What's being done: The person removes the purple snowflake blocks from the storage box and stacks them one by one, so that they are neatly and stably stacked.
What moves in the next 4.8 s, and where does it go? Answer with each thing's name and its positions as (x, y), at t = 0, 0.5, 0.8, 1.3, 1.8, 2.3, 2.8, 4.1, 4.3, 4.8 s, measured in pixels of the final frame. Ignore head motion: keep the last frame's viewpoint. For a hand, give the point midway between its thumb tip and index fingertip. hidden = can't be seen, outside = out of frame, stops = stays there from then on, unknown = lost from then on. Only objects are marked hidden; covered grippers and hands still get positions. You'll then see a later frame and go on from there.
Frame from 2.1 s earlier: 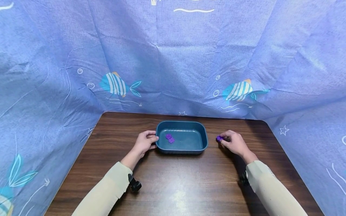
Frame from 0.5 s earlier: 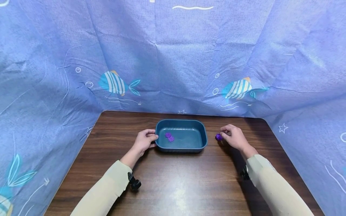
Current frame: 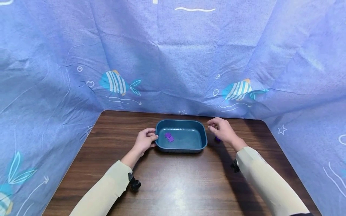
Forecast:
purple snowflake block: (171, 139) (171, 139) (171, 139) (171, 139) (170, 139) (170, 140) (169, 140) (179, 134) (183, 132) (195, 129)
right hand: (208, 126) (190, 128) (179, 133) (171, 138) (170, 139) (170, 140) (169, 141) (179, 136) (183, 134) (195, 131)

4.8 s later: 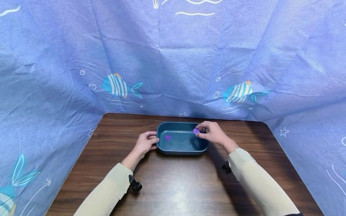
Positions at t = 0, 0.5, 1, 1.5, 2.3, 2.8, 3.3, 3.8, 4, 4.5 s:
purple snowflake block: (196, 131) (207, 133) (216, 135) (221, 138) stops
right hand: (196, 133) (207, 134) (218, 136) (224, 138) (223, 140) (223, 140) (215, 132) (195, 128) (188, 129) (174, 133)

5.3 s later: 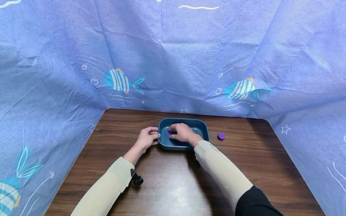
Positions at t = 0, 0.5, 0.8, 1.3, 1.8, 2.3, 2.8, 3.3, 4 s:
purple snowflake block: (170, 133) (169, 133) (170, 134) (169, 134) (170, 134) (172, 133) (182, 128) (194, 126) (210, 127)
right hand: (169, 134) (168, 135) (168, 136) (168, 135) (169, 135) (171, 134) (181, 129) (194, 126) (210, 128)

